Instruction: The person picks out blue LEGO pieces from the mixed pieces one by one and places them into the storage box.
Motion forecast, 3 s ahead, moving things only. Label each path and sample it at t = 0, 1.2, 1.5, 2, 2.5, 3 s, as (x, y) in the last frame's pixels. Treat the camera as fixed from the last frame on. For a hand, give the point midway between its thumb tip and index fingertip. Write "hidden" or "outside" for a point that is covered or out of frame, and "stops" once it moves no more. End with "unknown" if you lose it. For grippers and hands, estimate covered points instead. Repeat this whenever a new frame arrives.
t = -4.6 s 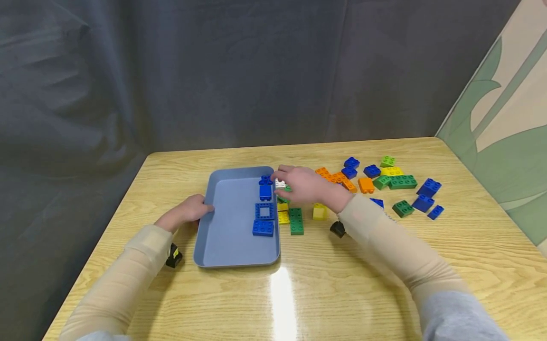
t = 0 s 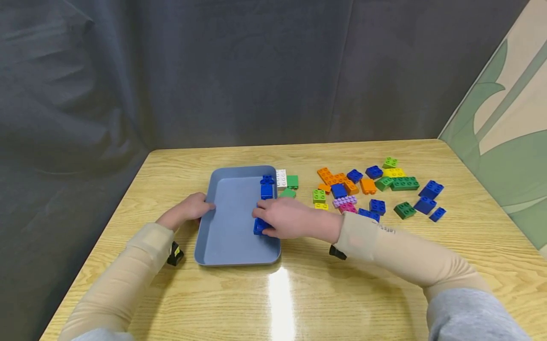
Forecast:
small blue square LEGO brick: (260, 225) (265, 248) stops
right hand: (265, 227) (268, 250) (268, 250) (270, 238) (304, 198) (342, 168)

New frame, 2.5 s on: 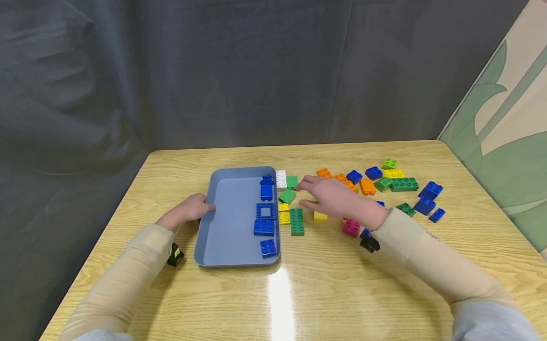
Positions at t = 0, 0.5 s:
right hand: (304, 198) (341, 169)

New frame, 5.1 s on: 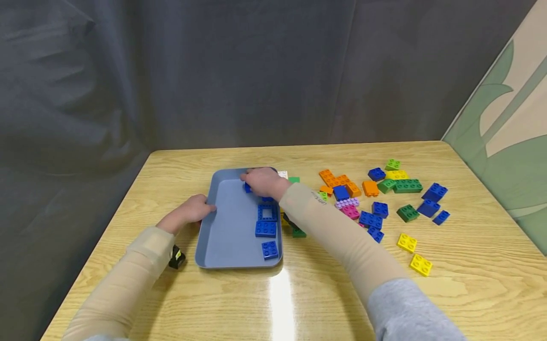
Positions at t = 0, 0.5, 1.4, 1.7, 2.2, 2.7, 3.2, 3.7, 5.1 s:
small blue LEGO brick with smooth side: (341, 193) (341, 193) (341, 193) (341, 193) (341, 193) (341, 193) (340, 193) (340, 193) (309, 177)
right hand: (252, 186) (255, 179) (301, 169) (319, 168) (341, 170) (342, 186) (343, 193) (343, 196) (312, 180)

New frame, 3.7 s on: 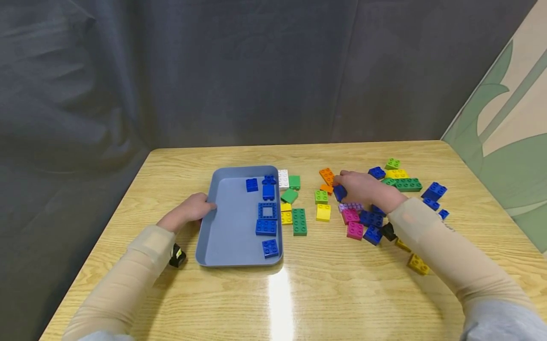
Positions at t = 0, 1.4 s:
small blue LEGO brick with smooth side: (340, 192) (310, 175)
right hand: (343, 195) (313, 179)

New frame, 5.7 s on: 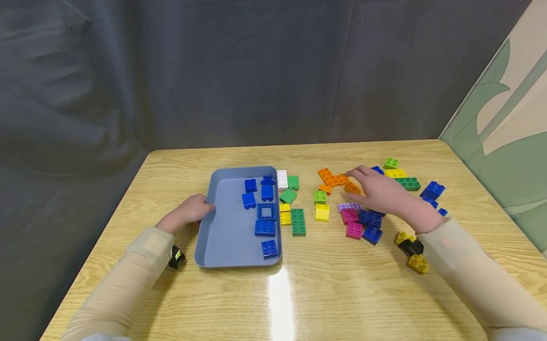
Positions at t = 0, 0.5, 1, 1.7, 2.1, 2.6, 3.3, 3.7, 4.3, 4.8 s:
small blue square LEGO brick: hidden (378, 207) (378, 207) (379, 206) (379, 205) (371, 194) (330, 185) (304, 181) (268, 191) (248, 208)
right hand: (352, 187) (378, 197) (381, 204) (382, 208) (384, 206) (374, 196) (335, 187) (308, 185) (271, 194) (252, 210)

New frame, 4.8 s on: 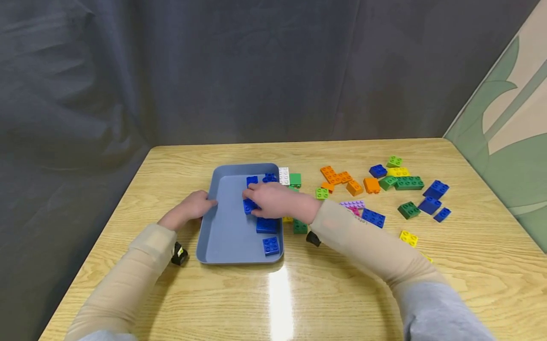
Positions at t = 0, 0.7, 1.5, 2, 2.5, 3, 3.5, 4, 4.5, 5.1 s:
rectangular blue LEGO brick: (373, 218) (373, 218) (373, 218) (373, 218) (373, 218) (373, 218) (373, 218) (372, 218) (376, 216) (365, 197)
right hand: (254, 207) (251, 214) (265, 201) (303, 174) (349, 176) (367, 196) (372, 216) (374, 218) (378, 214) (366, 198)

